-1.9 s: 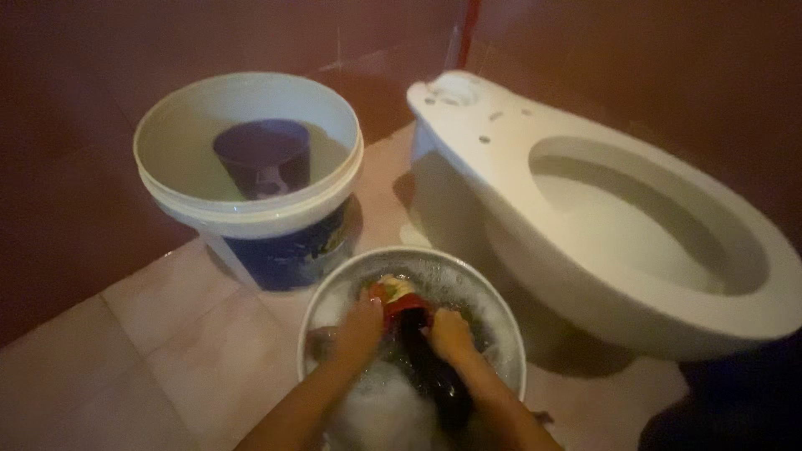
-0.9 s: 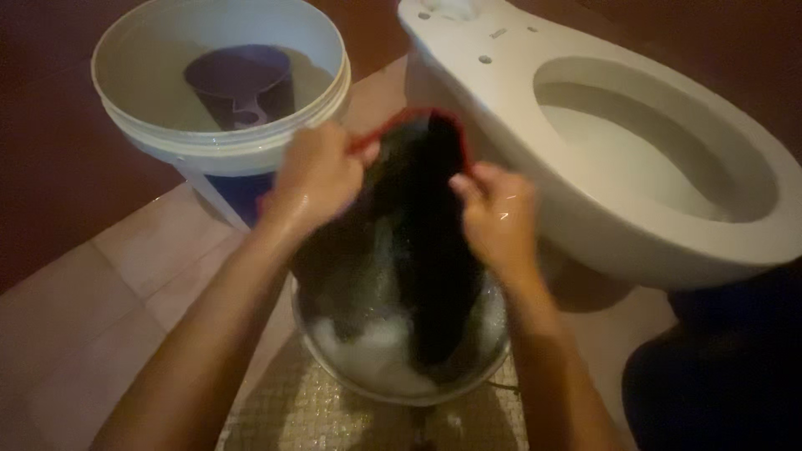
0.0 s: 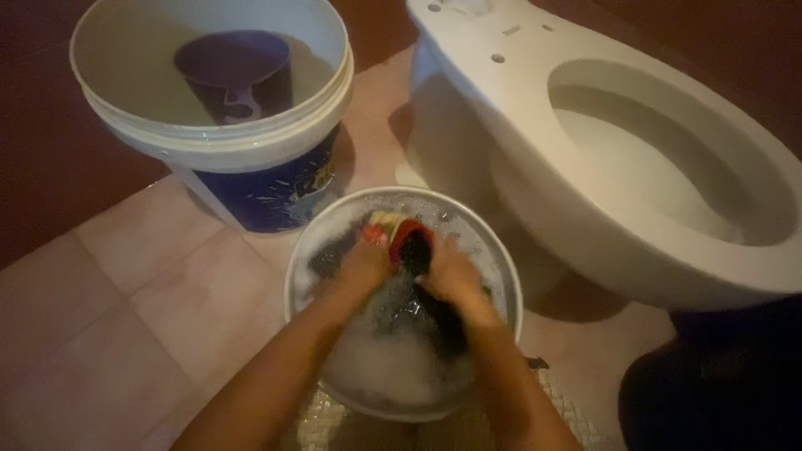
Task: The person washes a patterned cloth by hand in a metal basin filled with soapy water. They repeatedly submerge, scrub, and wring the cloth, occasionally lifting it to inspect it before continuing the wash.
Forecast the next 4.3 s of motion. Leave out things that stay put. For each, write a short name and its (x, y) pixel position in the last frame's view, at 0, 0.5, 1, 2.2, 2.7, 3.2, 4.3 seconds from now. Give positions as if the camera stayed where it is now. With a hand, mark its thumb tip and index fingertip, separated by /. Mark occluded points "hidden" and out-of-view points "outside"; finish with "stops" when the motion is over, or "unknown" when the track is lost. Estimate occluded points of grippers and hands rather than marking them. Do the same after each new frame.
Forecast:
left hand: (384, 248)/(381, 239) (378, 304)/(375, 301) (364, 207)/(369, 204) (378, 249)/(367, 231) (387, 304)/(375, 297) (365, 228)/(351, 230) (377, 215)/(371, 217)
right hand: (415, 278)/(436, 231) (411, 298)/(420, 277) (439, 221)/(444, 220) (415, 285)/(431, 234) (409, 298)/(418, 277) (434, 242)/(438, 235) (440, 256)/(444, 207)

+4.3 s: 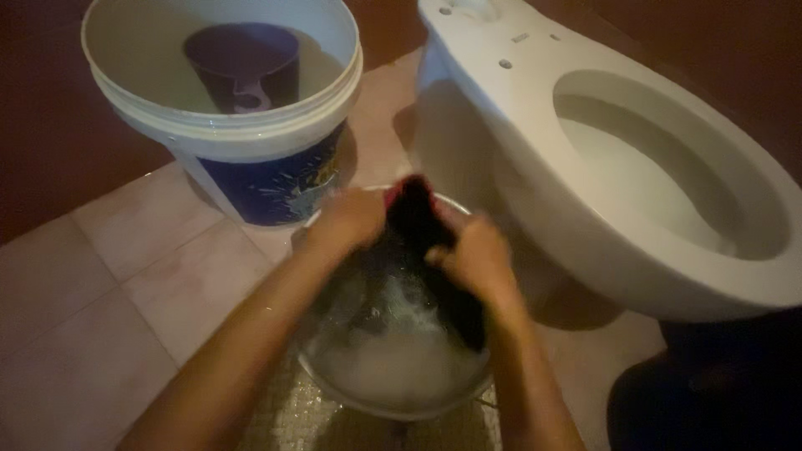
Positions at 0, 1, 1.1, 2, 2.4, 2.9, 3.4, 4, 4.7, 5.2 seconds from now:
patterned dark cloth with red trim: (407, 261) (390, 274) (387, 287) (440, 217) (398, 273) (398, 255) (401, 275) (477, 215) (403, 273) (401, 283)
left hand: (377, 213)/(371, 215) (377, 288)/(377, 288) (370, 264)/(373, 264) (390, 95)/(406, 82) (374, 254)/(373, 245) (376, 295)/(371, 288) (381, 257)/(379, 251) (466, 62)/(461, 66) (385, 243)/(372, 246) (377, 309)/(371, 298)
right hand: (438, 255)/(444, 208) (410, 287)/(416, 280) (412, 279)/(417, 277) (559, 200)/(553, 150) (423, 286)/(435, 271) (415, 290)/(422, 285) (417, 278)/(420, 275) (570, 168)/(583, 133) (423, 297)/(426, 280) (411, 320)/(419, 309)

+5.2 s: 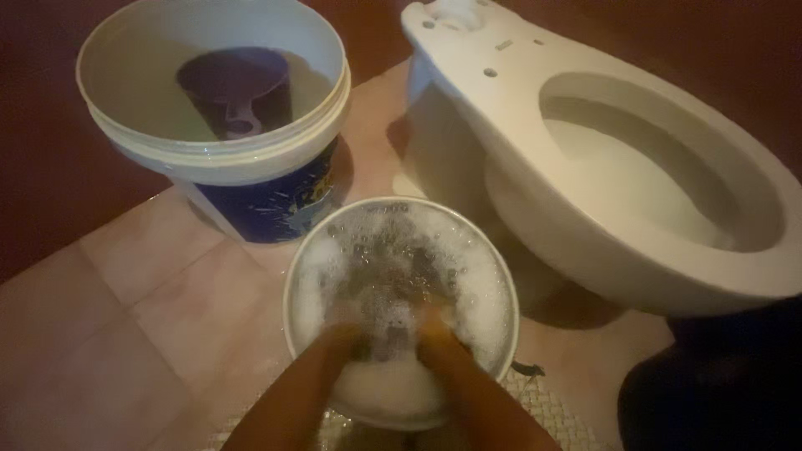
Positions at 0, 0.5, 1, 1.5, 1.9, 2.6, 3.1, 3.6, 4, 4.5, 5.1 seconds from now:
patterned dark cloth with red trim: (395, 294) (411, 300) (465, 220) (415, 276) (393, 298) (409, 290) (461, 222) (436, 237) (397, 274) (387, 262) (404, 255)
left hand: (371, 322)/(366, 312) (400, 243)/(396, 220) (436, 107)/(442, 64) (383, 196)/(371, 202) (365, 280)/(358, 272) (400, 232)/(389, 225) (437, 62)/(421, 65) (415, 100)/(403, 101) (365, 244)/(354, 240) (368, 292)/(355, 293) (367, 162)/(359, 169)
right hand: (407, 331)/(415, 320) (434, 242)/(450, 238) (608, 143)/(620, 113) (426, 237)/(445, 229) (399, 300)/(416, 298) (428, 237)/(435, 242) (581, 142)/(575, 168) (517, 166)/(520, 174) (411, 264)/(426, 264) (402, 284)/(415, 283) (435, 199)/(441, 192)

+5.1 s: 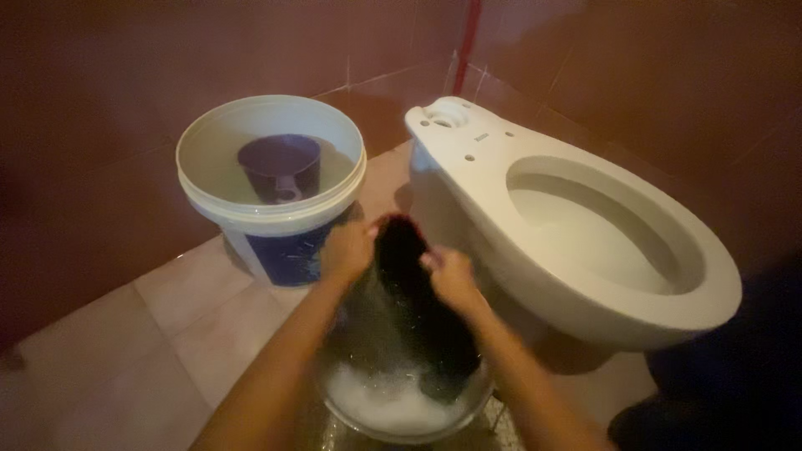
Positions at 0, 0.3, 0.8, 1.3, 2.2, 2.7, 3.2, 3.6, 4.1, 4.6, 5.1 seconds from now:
patterned dark cloth with red trim: (401, 301) (426, 264) (418, 273) (397, 319) (395, 332) (415, 281) (409, 303) (392, 320) (392, 317) (390, 325) (406, 282)
left hand: (373, 230)/(368, 235) (394, 148)/(381, 159) (388, 177)/(380, 182) (360, 318)/(353, 314) (358, 315)/(344, 304) (391, 194)/(373, 180) (384, 254)/(375, 240) (350, 309)/(345, 309) (369, 342)/(360, 338) (354, 303)/(341, 294) (385, 185)/(374, 172)
right hand: (424, 258)/(430, 252) (469, 191)/(469, 196) (464, 213)/(470, 218) (410, 321)/(426, 315) (401, 313)/(404, 315) (474, 220)/(477, 211) (442, 283)/(455, 271) (411, 320)/(419, 313) (399, 345)/(408, 335) (414, 325)/(424, 317) (476, 229)/(482, 198)

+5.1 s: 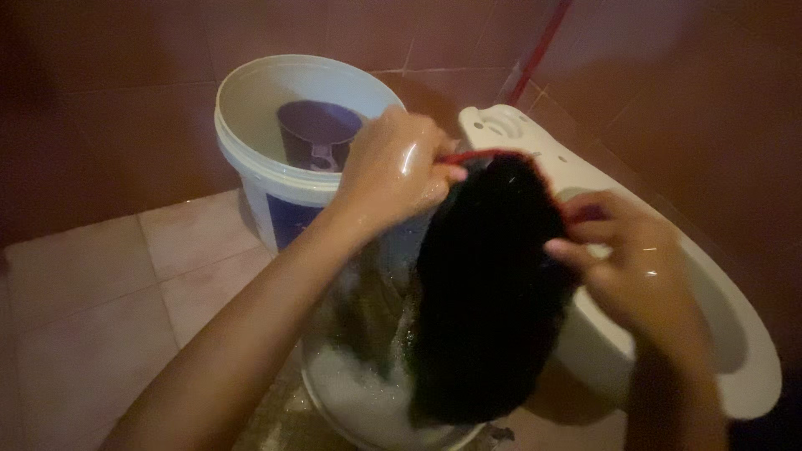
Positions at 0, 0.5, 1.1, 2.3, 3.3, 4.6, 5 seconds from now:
patterned dark cloth with red trim: (457, 282) (420, 323) (430, 311) (471, 280) (404, 322) (500, 260) (466, 281)
left hand: (465, 173)/(455, 158) (408, 244)/(400, 235) (363, 326)/(356, 318) (467, 151)/(456, 141) (383, 319)/(371, 306) (452, 170)/(449, 167) (450, 208)/(447, 198)
right hand: (548, 246)/(563, 215) (466, 312)/(479, 302) (397, 356)/(411, 347) (548, 236)/(556, 230) (422, 337)/(429, 332) (564, 239)/(567, 235) (518, 256)/(533, 256)

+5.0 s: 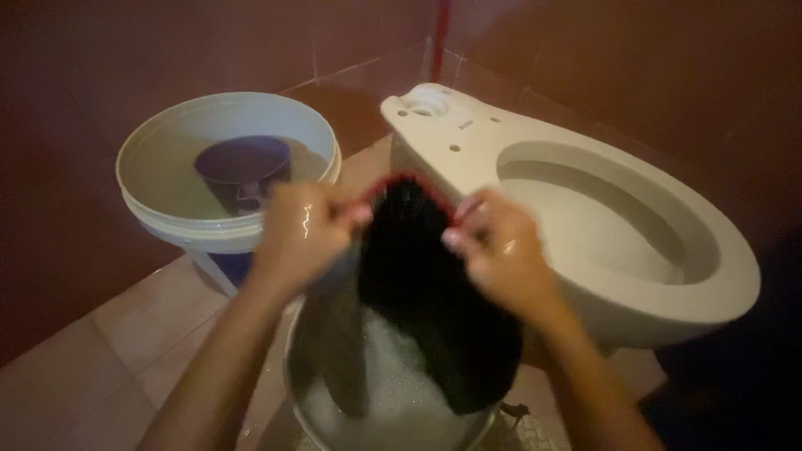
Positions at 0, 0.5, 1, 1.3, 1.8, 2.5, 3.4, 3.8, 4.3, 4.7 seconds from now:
patterned dark cloth with red trim: (407, 282) (381, 324) (382, 328) (383, 329) (433, 257) (408, 323) (403, 325) (401, 326) (433, 241) (406, 317)
left hand: (366, 213)/(362, 203) (349, 343)/(342, 328) (355, 378)/(350, 370) (345, 306)/(343, 303) (357, 184)/(357, 173) (371, 300)/(361, 287) (365, 358)/(355, 349) (364, 279)/(351, 269) (366, 165)/(365, 164) (373, 290)/(360, 277)
right hand: (450, 238)/(465, 233) (409, 351)/(415, 327) (404, 368)/(411, 351) (409, 325)/(414, 311) (504, 232)/(508, 229) (426, 320)/(432, 300) (415, 377)/(417, 359) (423, 321)/(423, 306) (513, 250)/(506, 227) (431, 307)/(426, 289)

